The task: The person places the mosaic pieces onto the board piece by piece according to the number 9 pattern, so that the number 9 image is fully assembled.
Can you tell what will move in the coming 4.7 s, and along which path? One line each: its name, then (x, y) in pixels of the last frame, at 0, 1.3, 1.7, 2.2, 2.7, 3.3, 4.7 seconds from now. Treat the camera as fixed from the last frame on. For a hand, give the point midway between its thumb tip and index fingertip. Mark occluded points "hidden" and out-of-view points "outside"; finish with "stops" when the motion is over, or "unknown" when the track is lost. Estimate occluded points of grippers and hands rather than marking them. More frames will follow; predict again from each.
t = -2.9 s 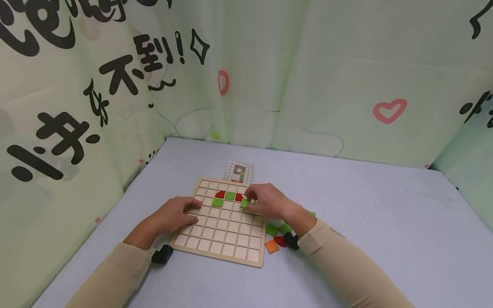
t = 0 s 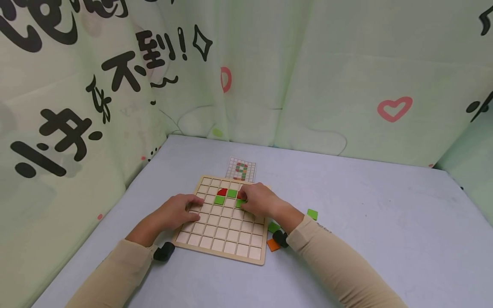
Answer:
right hand: (246, 201) (246, 203) (245, 203) (244, 203) (249, 204) (265, 204) (278, 219)

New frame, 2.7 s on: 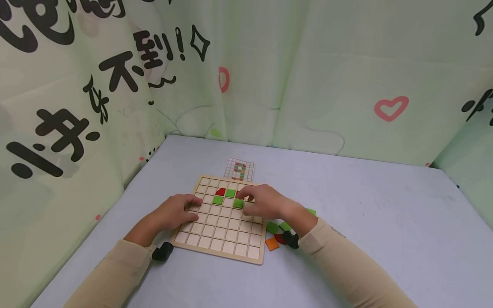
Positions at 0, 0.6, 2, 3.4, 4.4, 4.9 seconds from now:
green square tile: (273, 228) (273, 228) (273, 228) (273, 216) stops
right hand: (248, 203) (263, 204) (277, 218) (280, 214) (279, 211) unknown

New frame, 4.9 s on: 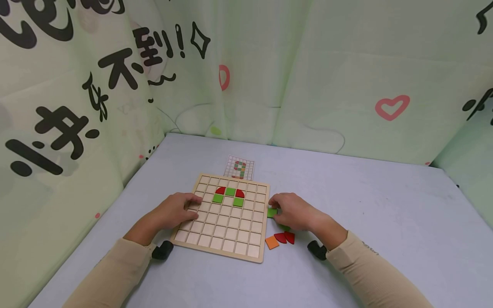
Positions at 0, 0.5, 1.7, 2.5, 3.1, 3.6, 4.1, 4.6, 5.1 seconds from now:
green square tile: (272, 213) (272, 213) (264, 209) (247, 210) (241, 212) (239, 212) stops

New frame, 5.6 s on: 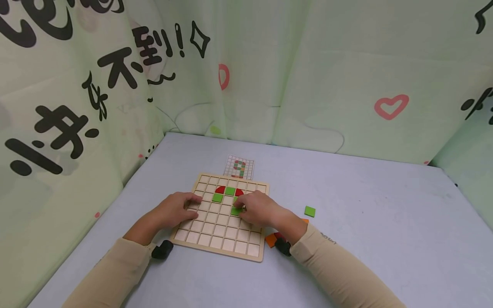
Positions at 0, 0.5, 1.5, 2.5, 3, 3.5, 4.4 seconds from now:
right hand: (243, 209) (243, 208) (241, 208) (247, 206) (252, 206) (262, 204) (273, 203)

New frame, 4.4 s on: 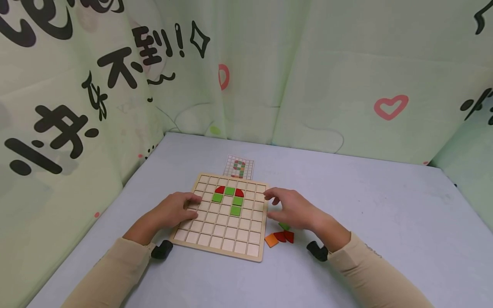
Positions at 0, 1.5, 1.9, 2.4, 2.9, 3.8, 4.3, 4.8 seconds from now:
right hand: (273, 203) (285, 214) (286, 217) stops

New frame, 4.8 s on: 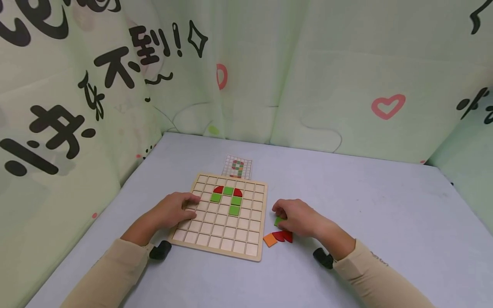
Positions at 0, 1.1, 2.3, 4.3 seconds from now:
green square tile: (279, 222) (278, 222) (278, 220) (252, 213)
right hand: (282, 218) (281, 219) (284, 217) (259, 211)

